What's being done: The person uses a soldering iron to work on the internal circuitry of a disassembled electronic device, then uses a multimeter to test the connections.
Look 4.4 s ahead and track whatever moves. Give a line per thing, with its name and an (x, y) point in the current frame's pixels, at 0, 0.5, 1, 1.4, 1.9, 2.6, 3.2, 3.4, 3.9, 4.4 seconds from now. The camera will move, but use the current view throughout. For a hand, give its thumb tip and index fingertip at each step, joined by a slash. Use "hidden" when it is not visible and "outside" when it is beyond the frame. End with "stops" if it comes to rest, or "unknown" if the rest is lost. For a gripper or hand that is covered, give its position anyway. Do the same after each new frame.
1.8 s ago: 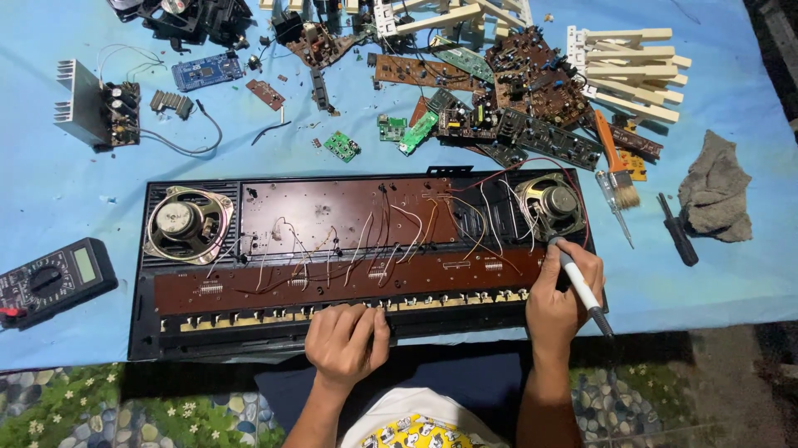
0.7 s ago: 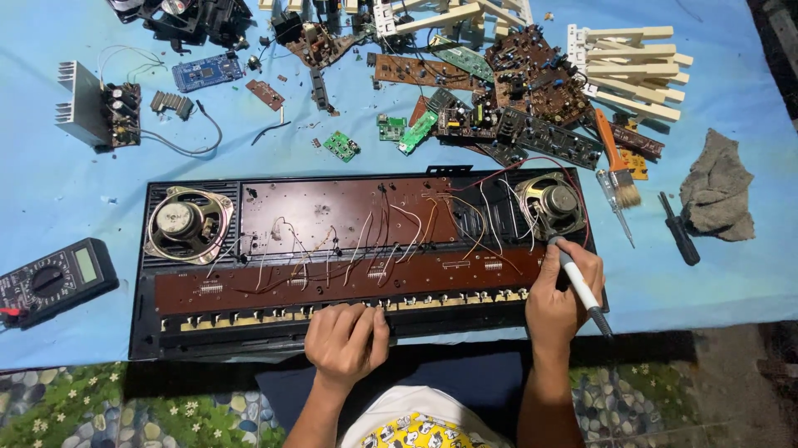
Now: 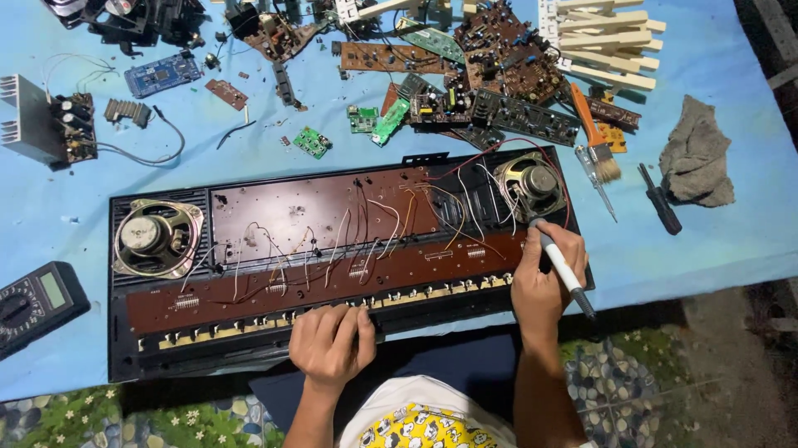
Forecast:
right hand: (530, 232)/(541, 226) (532, 230)/(541, 224) (532, 230)/(540, 223) (531, 230)/(542, 222) (538, 233)/(541, 227) (536, 236)/(541, 233) (539, 248)/(543, 244) (538, 245)/(542, 242) (536, 239)/(540, 236) (533, 231)/(537, 226)

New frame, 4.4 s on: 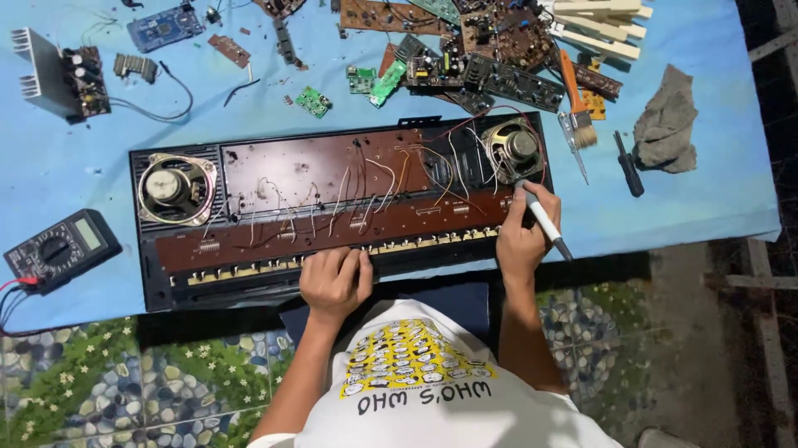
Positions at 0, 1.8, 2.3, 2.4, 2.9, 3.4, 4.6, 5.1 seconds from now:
white-handled soldering iron: (542, 218) (720, 217) hidden hidden hidden hidden hidden hidden
black digital multimeter: (62, 250) (62, 250) (62, 250) (62, 250) (62, 250) (33, 271) (11, 263) (11, 263)
red test probe with lead: (8, 289) (8, 289) (8, 289) (8, 289) (51, 337) (44, 350) (100, 366) (175, 381)
black test probe with lead: (10, 309) (10, 309) (10, 309) (10, 309) (43, 329) (37, 342) (120, 372) (174, 388)
left hand: (361, 250)/(358, 251) (358, 259)/(359, 265) (11, 330)/outside (28, 321)/outside (57, 334)/(86, 340) (51, 356)/(98, 352) outside/(17, 373) outside
right hand: (519, 188)/(523, 184) (732, 208)/(719, 193) unknown

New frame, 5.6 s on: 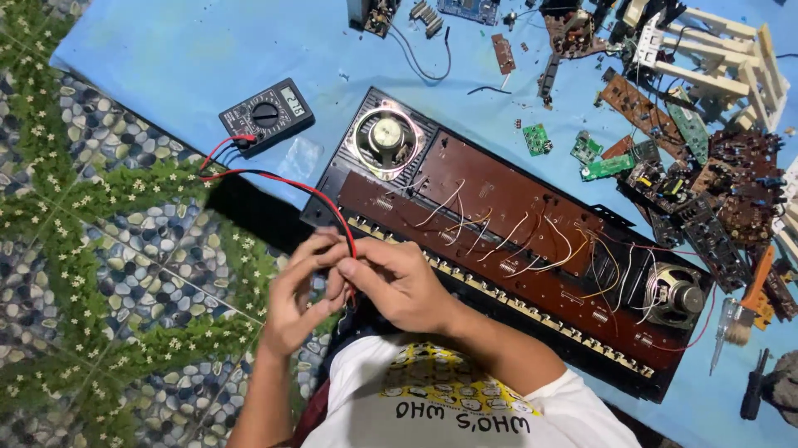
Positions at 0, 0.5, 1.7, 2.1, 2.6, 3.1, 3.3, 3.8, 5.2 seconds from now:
red test probe with lead: (352, 249) (334, 258) (365, 265) (364, 256) (375, 240) (379, 228) (381, 217) (351, 165) (412, 215)
black test probe with lead: (348, 286) (328, 270) (367, 272) (395, 253) (392, 241) (402, 219) (404, 204) (428, 181) (433, 205)
left hand: (335, 301)/(343, 251) (370, 319)/(364, 327) (400, 251)/(382, 250) (389, 238)/(396, 241) (383, 222)/(379, 217) (395, 224)/(378, 217) (355, 204)/(367, 218) (304, 161)/(329, 177) (364, 186)/(395, 191)
right hand: (344, 266)/(326, 266) (330, 277)/(307, 266) (400, 271)/(390, 261) (406, 250)/(393, 233) (398, 237)/(386, 218) (400, 226)/(392, 216) (406, 231)/(393, 220) (420, 195)/(421, 179) (428, 220)/(420, 198)

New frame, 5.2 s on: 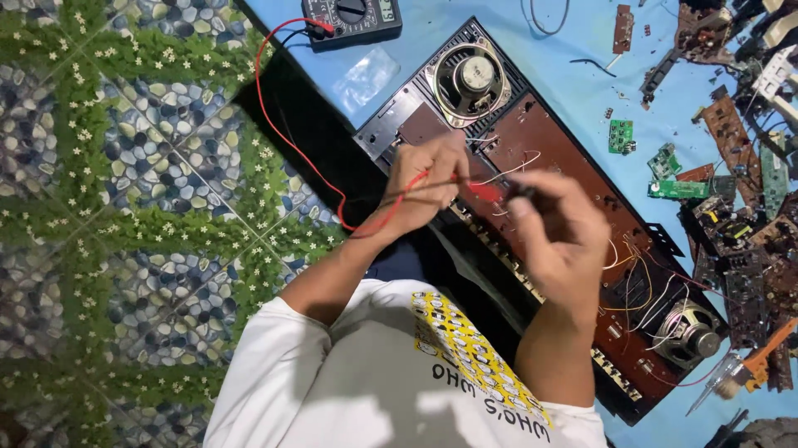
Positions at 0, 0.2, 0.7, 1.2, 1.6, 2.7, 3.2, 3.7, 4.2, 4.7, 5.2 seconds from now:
red test probe with lead: (480, 190) (495, 290) (469, 183) (465, 193) (448, 202) (450, 131) (459, 126) stops
black test probe with lead: (516, 190) (531, 160) (484, 205) (475, 206) (485, 209) (514, 133) (502, 128) stops
left hand: (452, 143)/(478, 160) (476, 200)/(477, 259) (459, 148)/(501, 152) (467, 162)/(502, 148) (479, 202)/(477, 193) (443, 108)/(443, 136) (452, 101)/(449, 128) stops
right hand: (507, 204)/(510, 179) (518, 167)/(518, 145) (483, 206)/(485, 189) (480, 203)/(479, 188) (487, 200)/(485, 187) (523, 141)/(529, 134) (510, 137)/(515, 131) stops

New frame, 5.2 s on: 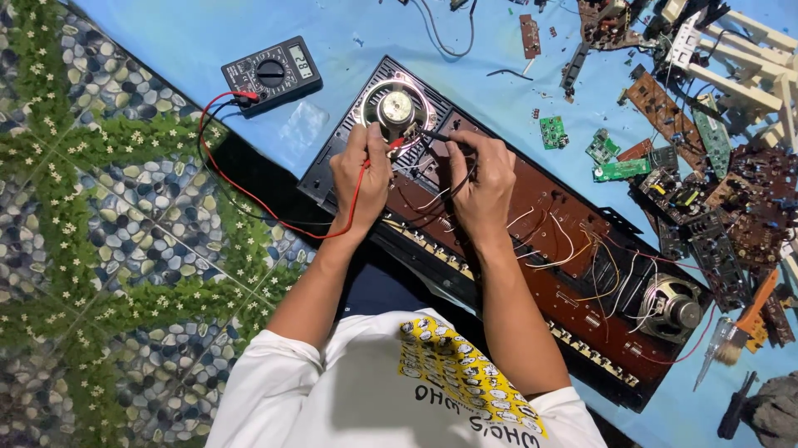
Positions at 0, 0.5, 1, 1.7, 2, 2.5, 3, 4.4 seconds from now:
left hand: (376, 127)/(387, 153) (377, 127)/(388, 151) (380, 126)/(389, 153) (390, 127)/(392, 154) (390, 129)/(392, 155) stops

